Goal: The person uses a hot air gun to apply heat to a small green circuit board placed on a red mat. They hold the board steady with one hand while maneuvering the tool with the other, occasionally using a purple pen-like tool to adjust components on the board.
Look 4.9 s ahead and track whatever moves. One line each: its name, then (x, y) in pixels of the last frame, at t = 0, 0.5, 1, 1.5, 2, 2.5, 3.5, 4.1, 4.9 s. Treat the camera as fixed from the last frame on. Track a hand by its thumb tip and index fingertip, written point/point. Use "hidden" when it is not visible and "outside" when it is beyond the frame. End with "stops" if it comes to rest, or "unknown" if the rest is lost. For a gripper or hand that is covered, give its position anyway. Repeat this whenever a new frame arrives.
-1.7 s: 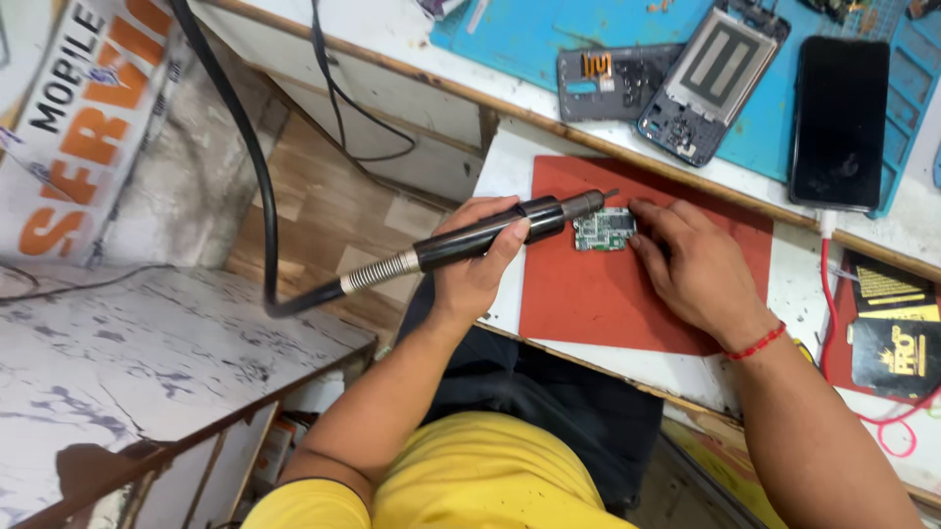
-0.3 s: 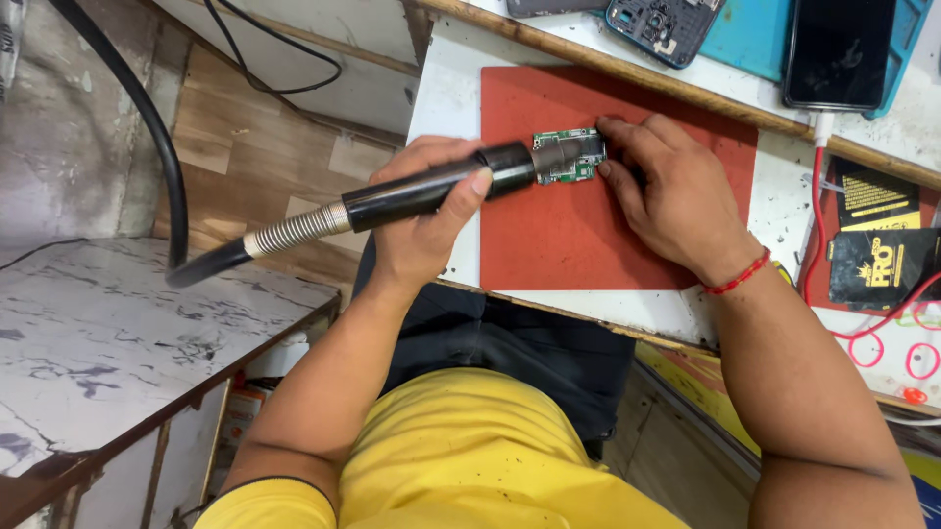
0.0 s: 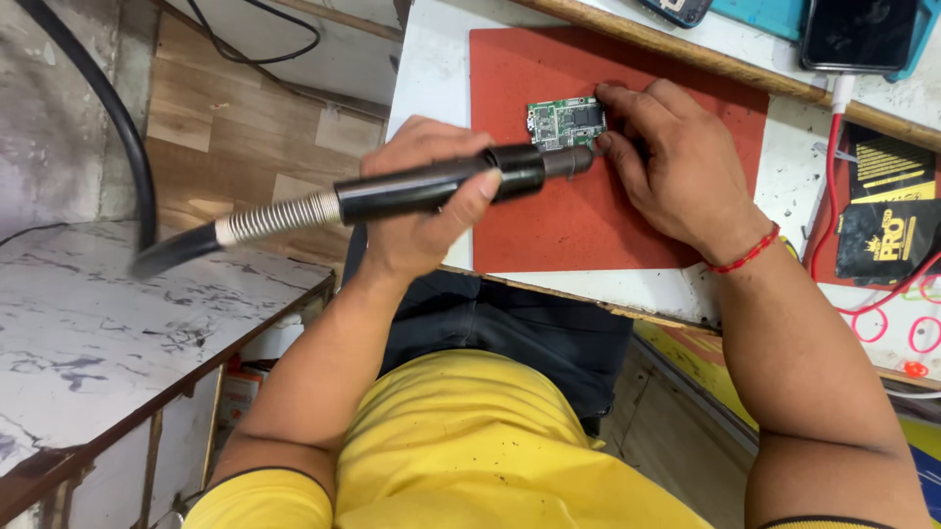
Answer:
black hot air gun: (422, 187) (416, 183) (405, 176) (397, 158) (403, 158) (400, 153) (420, 175) (431, 189) (411, 177)
left hand: (485, 171)/(474, 139) (478, 164)/(465, 130) (473, 151)/(459, 120) (468, 139)/(456, 107) (477, 147)/(465, 119) (470, 139)/(459, 109) (491, 160)/(478, 122) (489, 176)/(475, 147) (479, 171)/(472, 152)
right hand: (607, 142)/(603, 93) (607, 136)/(606, 98) (611, 138)/(606, 97) (612, 138)/(614, 100) (613, 142)/(615, 100) (622, 129)/(622, 93) (606, 136)/(609, 92) (606, 159)/(604, 116) (603, 152)/(599, 104)

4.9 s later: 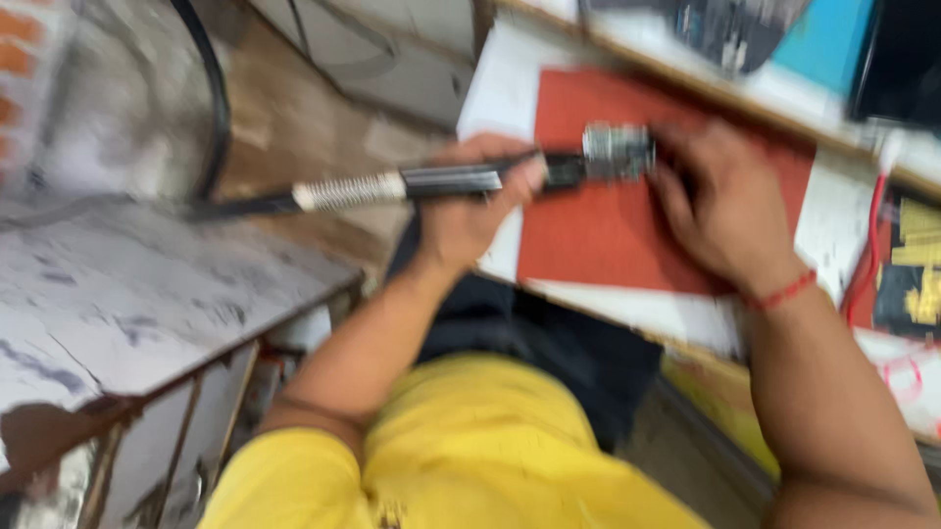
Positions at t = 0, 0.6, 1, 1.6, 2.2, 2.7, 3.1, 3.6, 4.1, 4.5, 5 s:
black hot air gun: (470, 178) (461, 164) (469, 170) (464, 166) (474, 177) (470, 167) (478, 177) (478, 172) (475, 176) (465, 159) (469, 168)
left hand: (536, 178)/(530, 160) (531, 158)/(522, 131) (539, 165)/(528, 136) (530, 157)/(522, 129) (536, 166)/(528, 137) (537, 159)/(526, 130) (538, 159)/(525, 132) (536, 159)/(524, 127) (535, 160)/(531, 125) (531, 147)/(524, 119) (531, 150)/(522, 124)

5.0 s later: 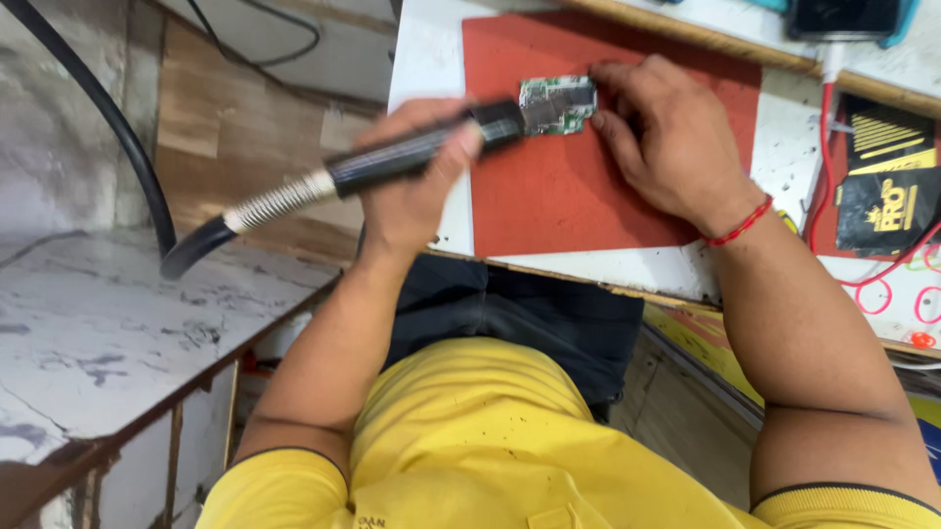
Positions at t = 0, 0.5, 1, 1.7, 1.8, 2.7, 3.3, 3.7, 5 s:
black hot air gun: (409, 153) (430, 159) (431, 164) (427, 163) (404, 141) (433, 164) (409, 148) (426, 160) (417, 148)
left hand: (469, 125)/(456, 98) (482, 140)/(474, 112) (488, 143)/(474, 113) (483, 147)/(474, 121) (467, 134)/(459, 115) (485, 139)/(477, 117) (480, 133)/(468, 104) (487, 138)/(473, 106) (481, 130)/(467, 97)

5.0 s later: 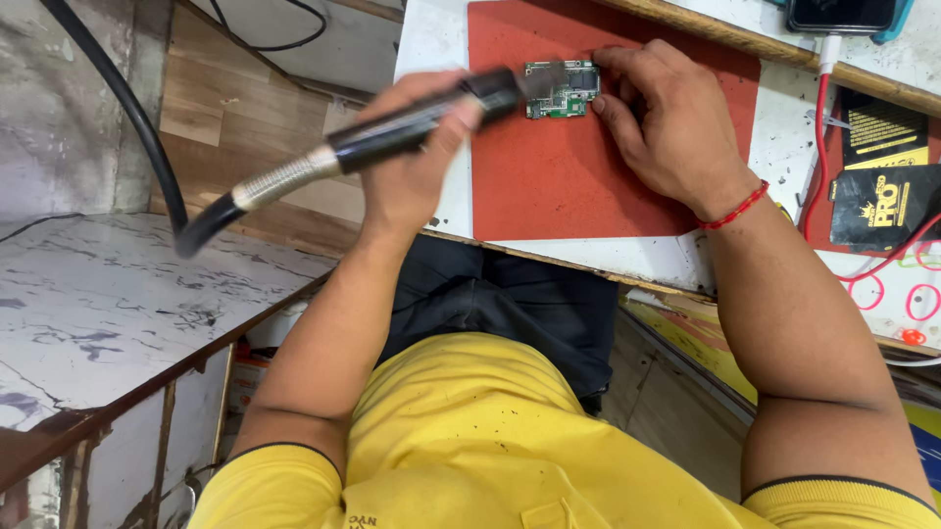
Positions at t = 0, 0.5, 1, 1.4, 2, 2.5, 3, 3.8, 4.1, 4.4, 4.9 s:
left hand: (473, 110)/(460, 77) (478, 118)/(465, 87) (474, 121)/(457, 90) (467, 110)/(452, 83) (473, 120)/(460, 90) (472, 110)/(455, 80) (468, 105)/(452, 75) (471, 110)/(454, 81) (476, 116)/(459, 84) (479, 115)/(463, 84) (456, 106)/(441, 81)
right hand: (600, 102)/(598, 58) (602, 94)/(602, 59) (601, 97)/(601, 58) (599, 97)/(596, 60) (597, 99)/(597, 60) (598, 100)/(595, 60) (598, 102)/(596, 54) (598, 99)/(598, 59) (599, 96)/(597, 53) (602, 98)/(601, 50) (601, 91)/(610, 77)

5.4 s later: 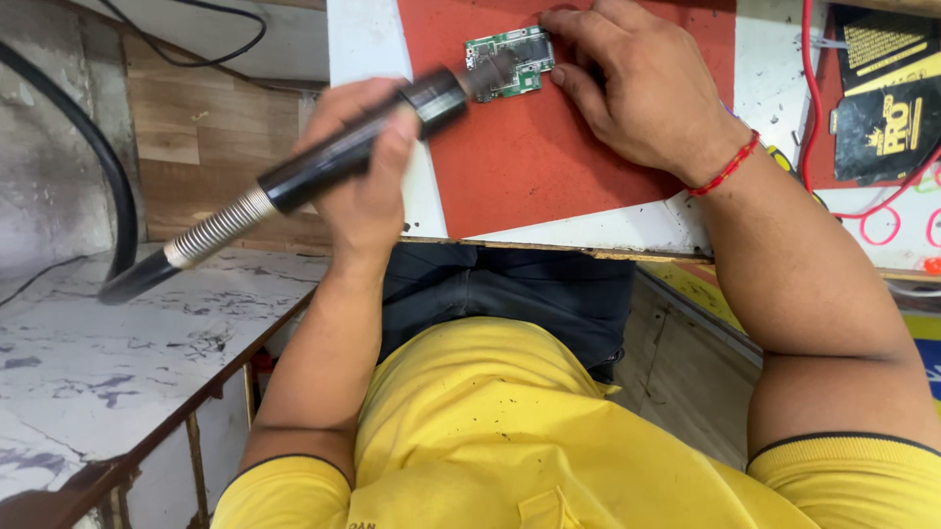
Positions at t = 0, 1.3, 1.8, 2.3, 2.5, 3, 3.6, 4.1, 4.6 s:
black hot air gun: (348, 150) (337, 139) (356, 147) (370, 154) (359, 144) (370, 150) (337, 132) (352, 138) (362, 143)
left hand: (406, 114)/(386, 85) (405, 117)/(386, 84) (419, 121)/(401, 88) (426, 123)/(407, 94) (420, 116)/(400, 89) (424, 122)/(404, 88) (407, 107)/(389, 78) (420, 116)/(400, 87) (424, 118)/(403, 82)

